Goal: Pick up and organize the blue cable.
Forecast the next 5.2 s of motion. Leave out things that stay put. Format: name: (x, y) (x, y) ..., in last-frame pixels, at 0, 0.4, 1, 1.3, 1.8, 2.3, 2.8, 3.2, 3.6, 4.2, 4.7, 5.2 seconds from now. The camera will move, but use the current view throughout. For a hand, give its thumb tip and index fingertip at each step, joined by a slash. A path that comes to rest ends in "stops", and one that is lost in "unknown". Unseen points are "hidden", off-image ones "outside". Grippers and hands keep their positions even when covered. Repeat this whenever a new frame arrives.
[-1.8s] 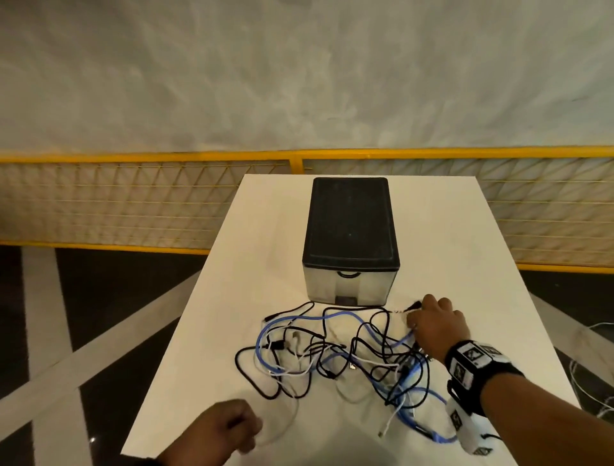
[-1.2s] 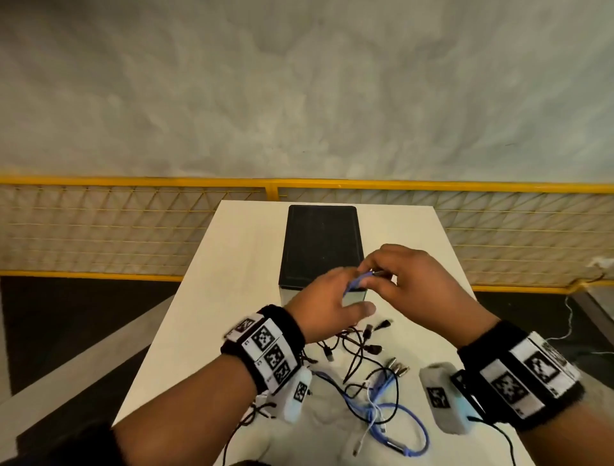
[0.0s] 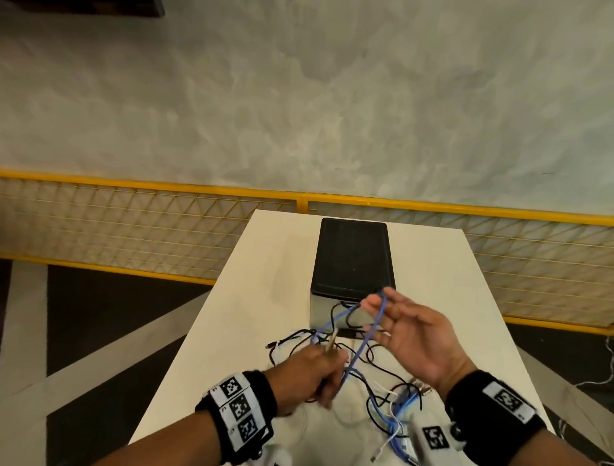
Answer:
blue cable: (369, 336) (358, 356) (366, 402) (368, 367) (368, 370) (375, 398) (372, 393) (378, 413) (384, 408) (383, 425) (385, 414) (309, 436)
left hand: (344, 350)/(336, 387) (318, 370)/(306, 393) (379, 376)/(373, 368) (329, 445)/(321, 427) (371, 361)/(351, 333) (390, 349)/(387, 351) outside (389, 356)/(386, 357) outside/(360, 456) (398, 377)/(384, 373) (385, 452)/(367, 446) (311, 319)/(322, 347)
right hand: (394, 304)/(384, 287) (375, 302)/(382, 293) (379, 327)/(363, 329) (393, 299)/(382, 304) (384, 324)/(379, 318) (381, 321)/(364, 323) (398, 315)/(386, 316) (381, 335)/(368, 337) (391, 343)/(379, 349) (384, 352)/(374, 351) (385, 339)/(384, 334) outside/(397, 462)

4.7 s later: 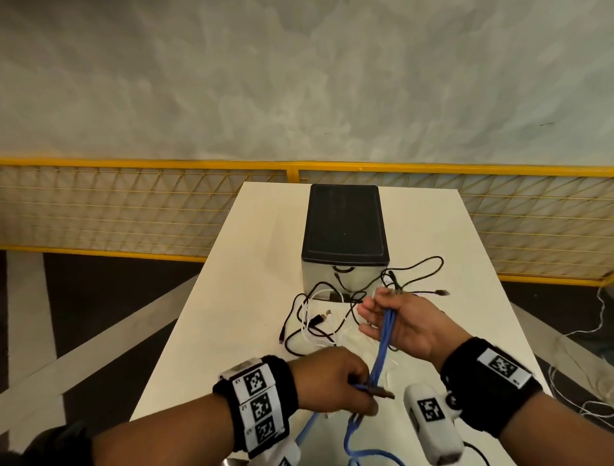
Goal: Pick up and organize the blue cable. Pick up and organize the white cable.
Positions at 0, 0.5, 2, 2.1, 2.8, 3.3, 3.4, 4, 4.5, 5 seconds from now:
blue cable: (377, 370) (302, 395) (292, 350) (290, 352) (307, 352) (338, 346) (332, 343) (303, 304) (303, 326) (287, 398)
white USB cable: (319, 322) (319, 322) (324, 319) (323, 319) (348, 285) (369, 311) (367, 314) (348, 276) (328, 294) (357, 292)
left hand: (377, 405)/(360, 400) (299, 284)/(312, 311) (303, 254)/(328, 278) (298, 256)/(324, 280) (319, 256)/(339, 270) (372, 252)/(386, 251) (370, 249)/(388, 256) (293, 176)/(311, 209) (307, 212)/(315, 247) (337, 336)/(320, 367)
right hand: (376, 300)/(375, 295) (391, 424)/(389, 413) (339, 337)/(338, 342) (339, 336)/(344, 344) (357, 282)/(357, 286) (365, 276)/(363, 277) (358, 277)/(355, 278) (365, 310)/(368, 321) (343, 288)/(341, 321) (369, 254)/(358, 259)

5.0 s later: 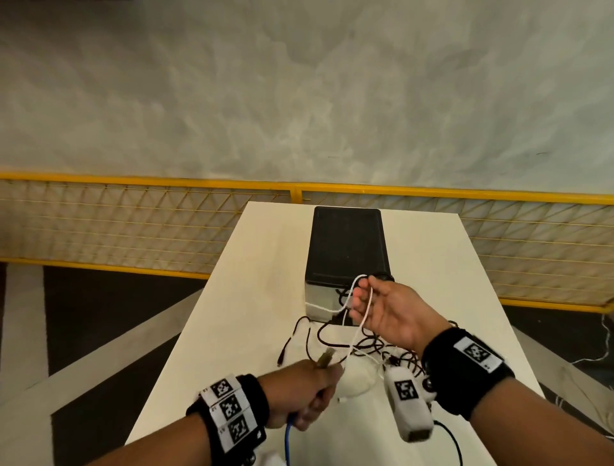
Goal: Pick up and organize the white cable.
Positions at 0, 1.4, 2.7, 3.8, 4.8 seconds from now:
blue cable: (289, 428) (317, 383) (292, 411) (326, 365) (290, 415)
white USB cable: (363, 322) (351, 354) (312, 376) (337, 365) (301, 404)
thin white cable: hidden hidden (339, 443) (352, 314) (353, 331)
left hand: (340, 362)/(323, 395) (357, 320)/(348, 320) (341, 327)/(314, 346) (347, 275)/(372, 282) (353, 356)/(334, 378)
right hand: (372, 279)/(362, 284) (347, 293)/(326, 299) (362, 425)/(348, 420) (355, 315)/(359, 324) (356, 302)/(345, 305)

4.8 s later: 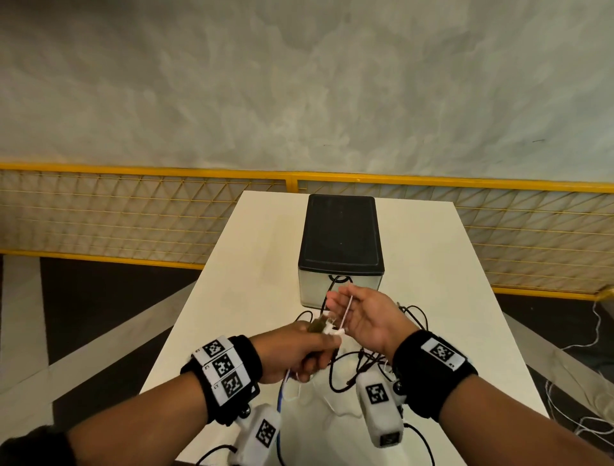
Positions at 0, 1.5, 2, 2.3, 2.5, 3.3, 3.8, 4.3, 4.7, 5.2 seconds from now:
blue cable: (281, 394) (289, 366) (315, 375) (300, 402) (282, 398) (283, 397) (322, 376) (306, 387) (294, 383) (298, 368)
white USB cable: (293, 384) (305, 371) (328, 380) (314, 402) (301, 398) (326, 407) (336, 381) (323, 387) (315, 378) (321, 364)
thin white cable: (345, 315) (348, 314) (354, 348) (380, 327) (388, 323) (373, 326) (363, 354) (346, 369) (367, 390) (363, 388)
left hand: (343, 338)/(324, 359) (332, 306)/(320, 304) (366, 324)/(370, 321) (366, 380)/(360, 380) (348, 376)/(333, 367) (332, 397)/(333, 382) (371, 325)/(367, 322) (355, 341)/(352, 337) (334, 311)/(313, 312) (329, 281)/(308, 299)
right hand: (348, 287)/(337, 290) (369, 294)/(360, 292) (366, 295)/(346, 301) (376, 285)/(362, 285) (384, 285)/(375, 282) (382, 294)/(371, 290) (365, 295)/(348, 298) (356, 307)/(345, 311) (364, 358)/(358, 363) (437, 297)/(445, 310)

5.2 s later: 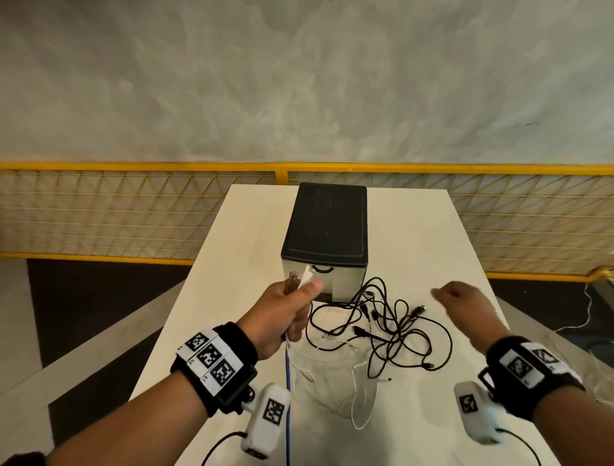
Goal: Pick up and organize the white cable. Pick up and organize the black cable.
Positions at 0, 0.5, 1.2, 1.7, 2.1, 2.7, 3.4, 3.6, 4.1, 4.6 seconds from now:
blue cable: (288, 375) (286, 370) (325, 333) (325, 355) (315, 340) (291, 329) (299, 386) (287, 391) (293, 370) (290, 381)
white USB cable: (312, 370) (313, 368) (348, 302) (348, 324) (329, 315) (298, 284) (310, 293) (303, 287) (312, 281) (317, 299)
thin white cable: (357, 389) (353, 373) (379, 338) (373, 361) (365, 361) (383, 379) hidden hidden hidden hidden
thick black cable: (369, 322) (361, 309) (359, 310) (355, 332) (339, 327) (330, 323) (330, 344) (320, 343) (334, 355) (335, 350)
left hand: (318, 281)/(297, 302) (312, 290)/(322, 299) (368, 248)/(365, 241) (354, 251)/(362, 256) (326, 237)/(339, 246) (294, 229)/(306, 239) (324, 292)/(331, 310) (309, 293)/(312, 322) (339, 284)/(333, 289) (339, 333)/(331, 327)
right hand: (432, 291)/(440, 304) (412, 302)/(412, 309) (376, 239)/(392, 219) (372, 260)/(381, 229) (348, 308)/(347, 314) (393, 357)/(390, 305) (346, 268)/(339, 281) (351, 271)/(344, 276) (337, 275)/(315, 280) (363, 257)/(345, 264)

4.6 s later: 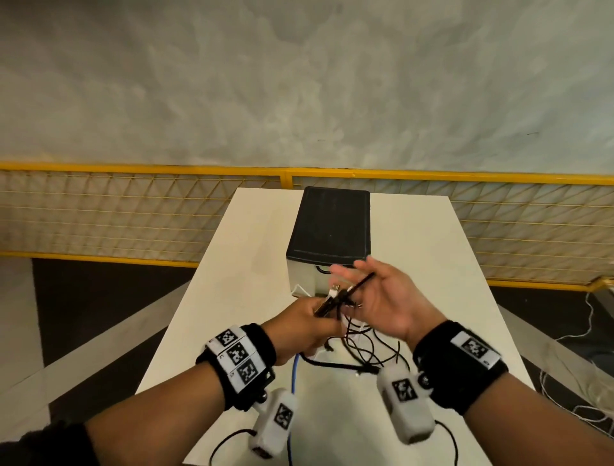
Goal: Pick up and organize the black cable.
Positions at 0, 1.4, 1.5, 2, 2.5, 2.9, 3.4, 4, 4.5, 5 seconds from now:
blue cable: (295, 375) (272, 418) (270, 419) (300, 379) (276, 411) (281, 374) (285, 353) (284, 331) (329, 327) (320, 328)
white USB cable: (321, 296) (295, 342) (296, 337) (336, 299) (302, 373) (304, 327) (310, 319) (308, 312) (352, 295) (338, 295)
thin white cable: hidden (329, 313) (334, 313) (330, 333) (326, 353) (330, 342) (328, 332) (325, 323) (368, 314) (365, 314)
thick black cable: (345, 327) (362, 332) (365, 346) (335, 403) (341, 363) (324, 391) (315, 388) (312, 361) (364, 346) (348, 362)
thin black cable: (366, 341) (366, 341) (366, 341) (366, 341) (366, 341) (366, 341) (366, 341) (365, 264) (391, 293) (407, 315)
left hand: (342, 329)/(335, 323) (343, 405)/(334, 390) (335, 385)/(320, 374) (358, 324)/(353, 321) (329, 351)/(326, 347) (307, 273)/(317, 299) (307, 261)/(315, 275) (310, 248)/(324, 264) (364, 236)/(379, 238) (339, 238)/(353, 246)
right hand: (366, 257)/(349, 264) (378, 263)/(369, 259) (373, 261)/(362, 259) (356, 278)/(339, 284) (394, 285)/(393, 287) (425, 456)/(403, 459) (443, 304)/(431, 295) (428, 309)/(414, 294) (376, 225)/(372, 215) (367, 299)/(361, 327)

